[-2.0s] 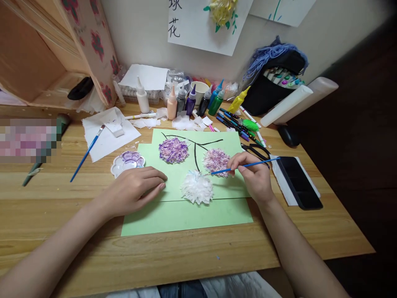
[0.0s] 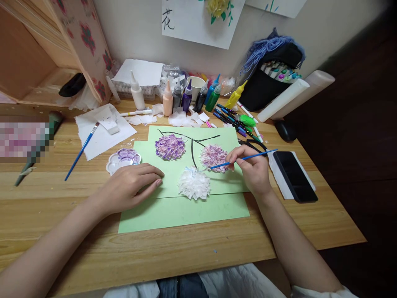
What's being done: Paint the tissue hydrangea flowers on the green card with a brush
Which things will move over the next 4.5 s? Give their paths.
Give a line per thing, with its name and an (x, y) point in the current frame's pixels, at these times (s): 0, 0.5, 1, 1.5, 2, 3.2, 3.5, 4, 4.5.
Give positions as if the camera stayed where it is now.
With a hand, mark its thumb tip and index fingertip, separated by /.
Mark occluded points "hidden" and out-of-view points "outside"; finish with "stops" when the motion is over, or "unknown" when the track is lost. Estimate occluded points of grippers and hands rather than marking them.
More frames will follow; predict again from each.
thin blue paintbrush: (239, 161) (239, 160) (237, 160) (239, 161) (243, 158) (244, 162) (232, 172) (209, 188) (208, 191)
white flower-shaped paint palette: (123, 161) (123, 161) (123, 161) (123, 161) (123, 161) (128, 164) (131, 163) (157, 170) (159, 171)
left hand: (158, 182)/(163, 184) (158, 182)/(162, 183) (159, 182)/(163, 182) (159, 182)/(163, 183) (158, 182)/(162, 182) (132, 180)/(124, 149) (127, 177)/(125, 153) (158, 189)/(154, 152) (161, 186)/(156, 151)
right hand: (232, 158)/(231, 163) (233, 157)/(232, 163) (233, 158)/(231, 163) (234, 158)/(232, 164) (235, 156)/(233, 162) (236, 159)/(232, 163) (223, 170)/(217, 176) (201, 185)/(188, 187) (200, 189)/(187, 192)

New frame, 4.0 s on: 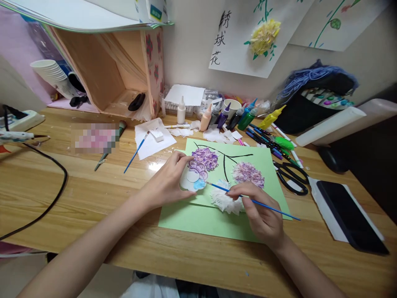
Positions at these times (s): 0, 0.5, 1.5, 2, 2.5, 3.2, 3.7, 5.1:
thin blue paintbrush: (252, 200) (250, 204) (266, 195) (288, 187) (273, 191) (270, 197) (263, 196) (273, 194)
white flower-shaped paint palette: (193, 176) (197, 177) (201, 176) (203, 181) (203, 188) stops
left hand: (196, 193)/(197, 160) (199, 191)/(201, 159) (203, 191)/(202, 157) (205, 199)/(201, 163) (207, 208)/(202, 172) stops
right hand: (242, 197)/(230, 196) (240, 201)/(228, 200) (260, 193)/(250, 195) (280, 180)/(269, 186) (264, 187)/(256, 192) (260, 193)/(253, 196) (256, 195)/(247, 196) (264, 191)/(258, 195)

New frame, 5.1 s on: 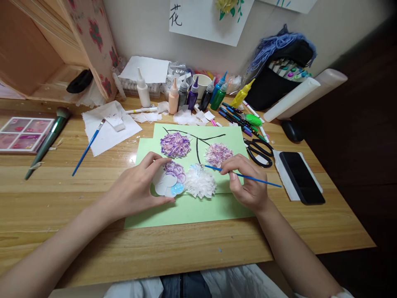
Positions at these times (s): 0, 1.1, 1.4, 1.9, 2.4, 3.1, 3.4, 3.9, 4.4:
thin blue paintbrush: (238, 175) (252, 176) (234, 191) (230, 192) (254, 169) (246, 169) (250, 169) (250, 167) (246, 166)
white flower-shaped paint palette: (169, 180) (170, 177) (167, 172) stops
left hand: (177, 199)/(172, 162) (176, 196)/(171, 158) (172, 186)/(168, 149) (173, 186)/(168, 149) (173, 185)/(167, 150) (174, 188)/(168, 153) stops
right hand: (231, 173)/(224, 179) (242, 173)/(233, 177) (226, 188)/(216, 192) (222, 188)/(211, 193) (246, 163)/(233, 170) (237, 165)/(227, 172) (241, 165)/(230, 172) (243, 162)/(232, 171) (239, 162)/(231, 171)

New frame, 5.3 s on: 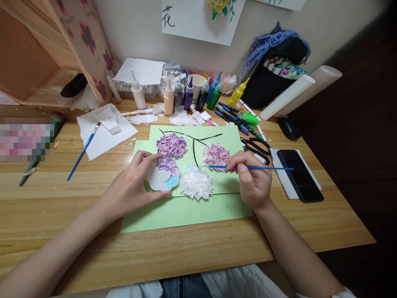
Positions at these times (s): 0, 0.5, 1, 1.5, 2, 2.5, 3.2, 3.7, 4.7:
thin blue paintbrush: (246, 167) (235, 155) (243, 153) (239, 163) (226, 183) (241, 156) (240, 159) (235, 162) (234, 160)
right hand: (237, 162)/(228, 171) (234, 147)/(229, 158) (241, 148)/(234, 158) (238, 157)/(230, 167) (222, 180)/(209, 188) (239, 152)/(237, 156) (234, 154)/(229, 161) (231, 158)/(225, 165) (230, 157)/(224, 163)

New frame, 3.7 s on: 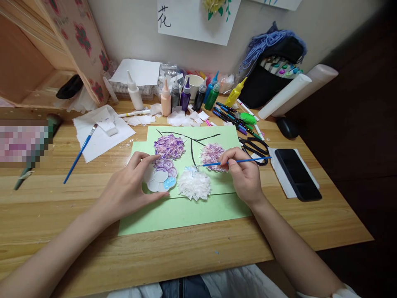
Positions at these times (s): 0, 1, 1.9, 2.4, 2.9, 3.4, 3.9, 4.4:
thin blue paintbrush: (233, 162) (232, 160) (228, 174) (231, 163) (230, 161) (234, 161) (214, 184) (242, 164)
right hand: (228, 158)/(223, 166) (227, 157)/(222, 164) (224, 171)/(215, 175) (225, 160)/(219, 167) (226, 158)/(220, 166) (228, 157)/(222, 164) (211, 184)/(203, 189) (237, 161)/(228, 166)

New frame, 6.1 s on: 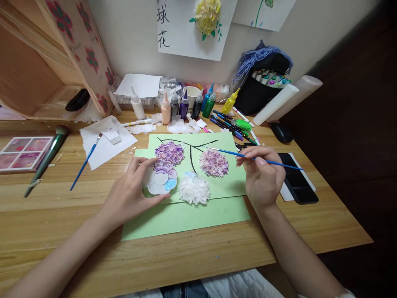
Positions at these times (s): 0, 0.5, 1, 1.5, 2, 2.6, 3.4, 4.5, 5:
thin blue paintbrush: (256, 159) (221, 207) (219, 203) (219, 199) (226, 197) (223, 180) (227, 177) (224, 174) (217, 191)
right hand: (254, 156)/(247, 158) (217, 205)/(204, 211) (215, 199)/(203, 206) (215, 195)/(204, 202) (220, 193)/(209, 198) (219, 178)/(213, 186) (222, 174)/(215, 182) (221, 170)/(215, 178) (212, 187)/(204, 194)

